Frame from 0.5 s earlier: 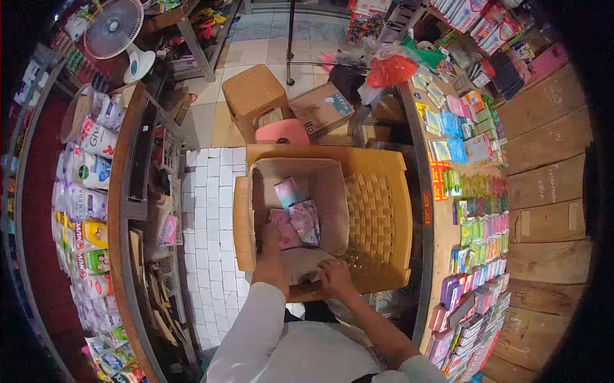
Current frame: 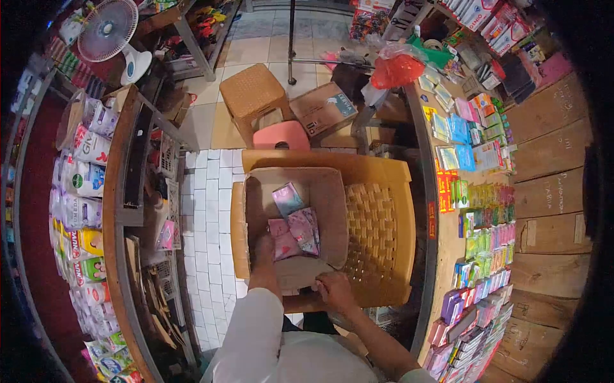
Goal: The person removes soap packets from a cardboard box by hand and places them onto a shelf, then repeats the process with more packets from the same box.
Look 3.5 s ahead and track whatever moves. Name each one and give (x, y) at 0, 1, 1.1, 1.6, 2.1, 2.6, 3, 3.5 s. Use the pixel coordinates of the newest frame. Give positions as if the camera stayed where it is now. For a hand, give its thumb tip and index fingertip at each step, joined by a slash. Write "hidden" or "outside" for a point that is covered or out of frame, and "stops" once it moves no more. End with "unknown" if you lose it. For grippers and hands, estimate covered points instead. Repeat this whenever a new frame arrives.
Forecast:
pink cupcake soap pouch: (283, 239) (310, 326) (295, 343) (199, 382) outside (121, 382) hidden (40, 291)
pink cupcake soap pouch: hidden (269, 310) (254, 325) (169, 374) outside outside (74, 355) (63, 336)
left hand: (270, 238)/(267, 233) (281, 358)/(274, 368) (268, 368)/(259, 373) (171, 372)/(183, 358) outside/(150, 374) (110, 374)/(106, 361) (66, 353)/(67, 348) (59, 343)/(59, 339)
right hand: (320, 285)/(320, 282) (337, 295)/(307, 275) (314, 311)/(289, 290) (164, 378)/(166, 368) (147, 378)/(141, 361) (102, 374)/(103, 363) unknown

